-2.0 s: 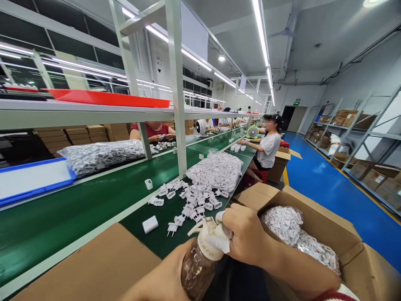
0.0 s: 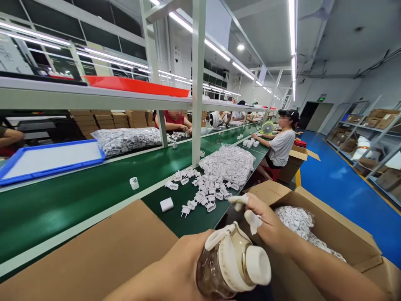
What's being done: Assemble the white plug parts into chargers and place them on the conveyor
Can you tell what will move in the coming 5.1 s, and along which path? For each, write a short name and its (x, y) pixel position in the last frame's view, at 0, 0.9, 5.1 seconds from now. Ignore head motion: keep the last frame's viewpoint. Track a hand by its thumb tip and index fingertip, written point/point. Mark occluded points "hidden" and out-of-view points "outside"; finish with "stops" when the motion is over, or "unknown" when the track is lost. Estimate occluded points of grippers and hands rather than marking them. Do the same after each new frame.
clear water bottle with cream lid: (227, 263) (240, 286) hidden
left hand: (217, 298)/(226, 254) outside/(233, 269) outside
right hand: (246, 216)/(231, 212) (239, 249)/(239, 239) unknown

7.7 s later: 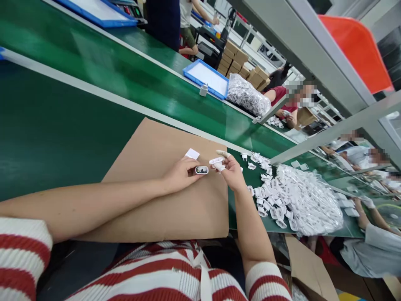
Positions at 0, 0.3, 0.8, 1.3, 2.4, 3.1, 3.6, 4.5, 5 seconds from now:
white charger shell: (192, 154) (192, 154) (192, 154) (192, 154) (192, 154) (192, 156) (199, 161) (202, 164) (204, 167)
white charger shell: (202, 170) (202, 167) (201, 167) (199, 167) (194, 115) (175, 103) stops
white two-pin plug cap: (217, 163) (214, 161) (208, 162) (202, 165) (196, 109) (176, 97) stops
white two-pin plug cap: hidden hidden hidden hidden hidden (245, 159) (229, 161) (217, 164) (217, 165)
left hand: (203, 175)/(204, 170) (204, 174)/(204, 170) (205, 175)/(203, 171) (204, 175)/(203, 171) (191, 121)/(187, 112) (194, 163)/(198, 152) (205, 167)/(203, 158) (206, 171)/(209, 161) (205, 178)/(208, 164)
right hand: (213, 165)/(217, 154) (212, 163)/(216, 159) (210, 167)/(208, 163) (209, 171)/(204, 170) (241, 164)/(240, 158) (245, 160)/(247, 156) (227, 162)/(228, 156) (216, 164)/(220, 158) (215, 163)/(219, 157)

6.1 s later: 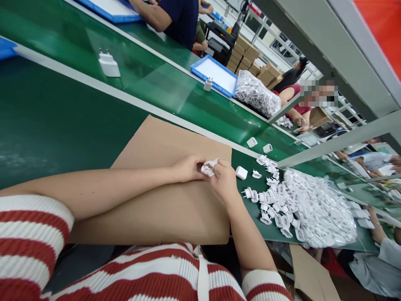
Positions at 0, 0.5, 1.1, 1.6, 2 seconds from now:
white charger shell: (206, 169) (206, 170) (207, 158) (195, 110) (189, 108)
white two-pin plug cap: (209, 166) (209, 167) (210, 154) (196, 105) (190, 102)
left hand: (211, 179)/(201, 171) (210, 180)/(205, 174) (216, 164)/(211, 158) (208, 112)/(194, 114) (227, 138)/(233, 123)
right hand: (213, 173)/(205, 168) (211, 172)/(206, 165) (243, 165)/(245, 156) (256, 177)/(259, 168) (255, 162)/(256, 159)

